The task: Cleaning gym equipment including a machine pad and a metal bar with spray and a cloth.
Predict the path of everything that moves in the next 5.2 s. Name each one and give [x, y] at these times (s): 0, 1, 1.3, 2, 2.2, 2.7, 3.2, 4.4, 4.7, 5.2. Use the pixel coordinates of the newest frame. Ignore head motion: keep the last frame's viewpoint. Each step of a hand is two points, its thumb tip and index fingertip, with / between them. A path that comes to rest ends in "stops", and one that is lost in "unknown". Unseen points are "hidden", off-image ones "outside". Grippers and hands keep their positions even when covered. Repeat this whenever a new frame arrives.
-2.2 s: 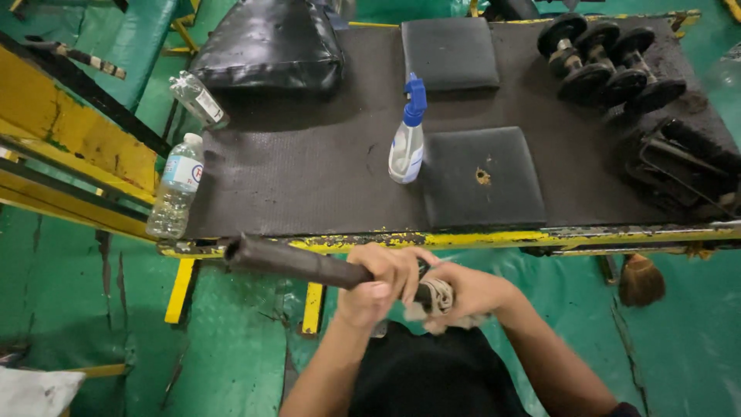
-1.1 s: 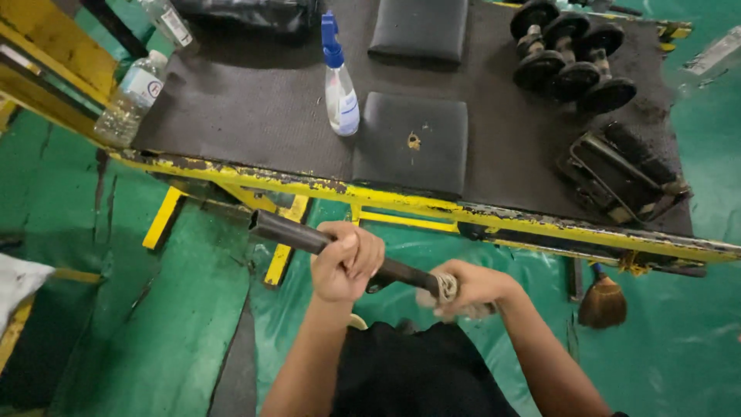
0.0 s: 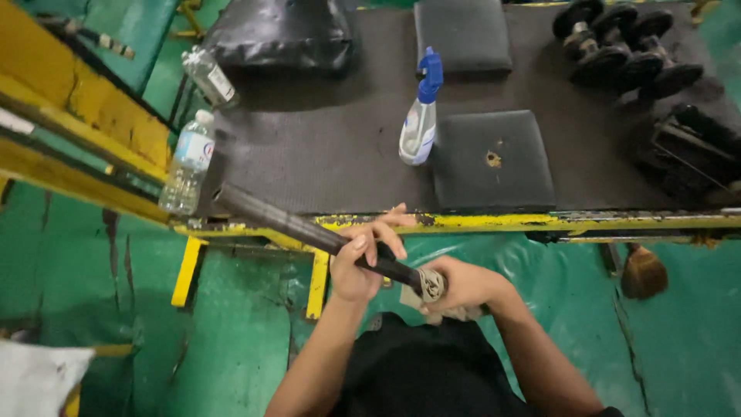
dark metal bar: [361, 256] [430, 262] [460, 279] [484, 259] [504, 244] [500, 252] [500, 242] [613, 243] [585, 252] [501, 245]
beige cleaning cloth: [433, 290] [467, 285] [499, 293] [518, 247] [497, 249] [574, 203] [517, 228] [645, 213] [630, 198] [589, 186]
left hand: [367, 245]/[375, 262] [450, 252]/[454, 272] [506, 271]/[509, 257] [496, 276]/[478, 281] [487, 288]/[479, 264] [431, 305]/[418, 296] [414, 310]/[398, 315] [532, 340]/[515, 328] [516, 343]/[493, 337] [421, 311]/[394, 310]
right hand: [424, 314]/[422, 300] [457, 299]/[453, 267] [487, 298]/[483, 273] [569, 235]/[514, 215] [524, 233]/[503, 217] [615, 194]/[593, 172] [533, 213]/[535, 195] outside/[675, 143] outside/[655, 140] [689, 162]/[621, 155]

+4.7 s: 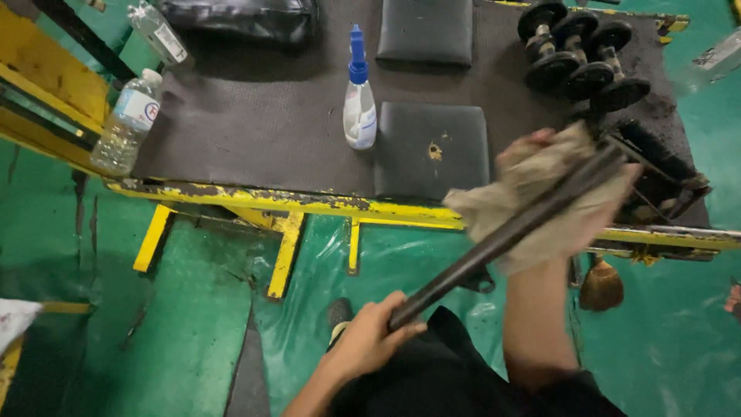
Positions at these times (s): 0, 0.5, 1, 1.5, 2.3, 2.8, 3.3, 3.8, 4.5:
dark metal bar: [492, 247] [414, 232] [401, 231] [406, 217] [370, 293] [407, 307] [300, 249] [302, 259] [357, 267]
beige cleaning cloth: [538, 199] [502, 184] [415, 221] [402, 219] [414, 328] [465, 372] [426, 286] [317, 234] [413, 219]
left hand: [423, 329]/[405, 321] [336, 289]/[314, 286] [315, 269]/[308, 284] [344, 294]/[328, 280] [340, 267]/[363, 290] [367, 312]/[437, 322] [315, 251]/[316, 265] [309, 280]/[317, 281] [326, 306]/[327, 312]
right hand: [638, 182]/[563, 144] [586, 169]/[532, 156] [461, 200]/[433, 196] [436, 212]/[421, 191] [394, 346]/[402, 314] [446, 375]/[440, 359] [436, 260]/[423, 259] [359, 236]/[326, 208] [423, 234]/[465, 182]

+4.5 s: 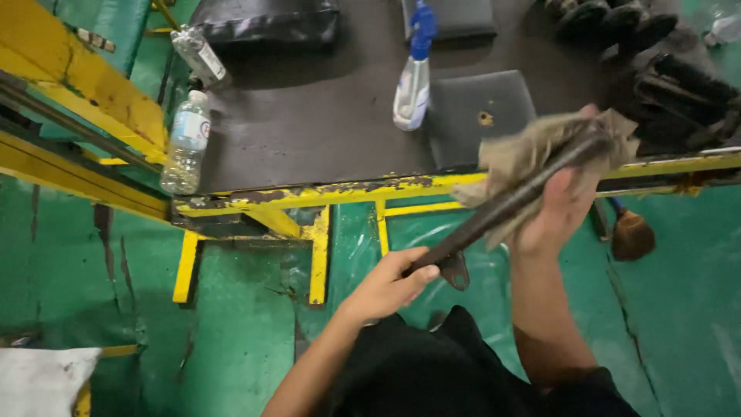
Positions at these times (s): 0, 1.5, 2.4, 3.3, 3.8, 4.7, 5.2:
dark metal bar: [475, 228] [533, 203] [534, 219] [541, 201] [513, 220] [463, 229] [520, 228]
beige cleaning cloth: [538, 166] [519, 210] [529, 217] [563, 172] [557, 169] [511, 185] [561, 186]
right hand: [563, 174]/[587, 121] [539, 207]/[531, 178] [555, 215]/[560, 185] [652, 163]/[592, 156] [607, 142]/[571, 132] [550, 158]/[532, 131] [640, 177]/[598, 173]

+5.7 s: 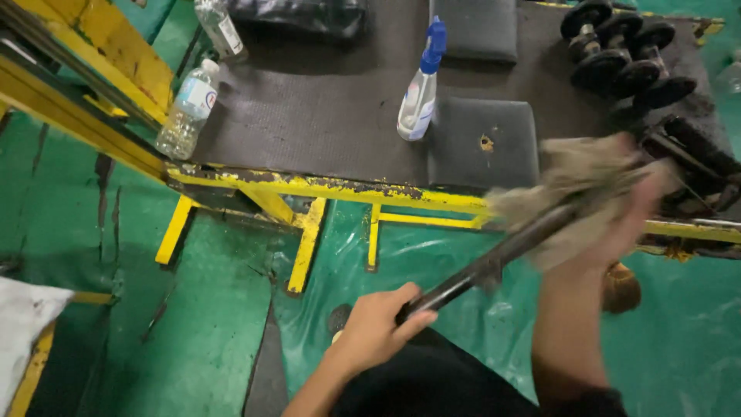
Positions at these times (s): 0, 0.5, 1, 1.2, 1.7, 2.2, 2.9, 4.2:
dark metal bar: [515, 246] [492, 219] [420, 241] [409, 242] [406, 240] [448, 246] [426, 200] [318, 235]
beige cleaning cloth: [573, 197] [463, 244] [482, 191] [442, 222] [356, 279] [511, 185] [383, 257] [403, 245]
left hand: [431, 316]/[411, 309] [420, 313]/[394, 313] [330, 296]/[321, 304] [330, 295]/[317, 298] [336, 278]/[336, 320] [368, 299]/[361, 333] [376, 283]/[371, 296] [353, 242]/[355, 217]
right hand: [651, 184]/[607, 171] [522, 220]/[491, 204] [578, 184]/[512, 155] [523, 213]/[454, 203] [405, 261]/[362, 261] [601, 163]/[546, 168] [387, 239]/[380, 228] [416, 253]/[413, 193]

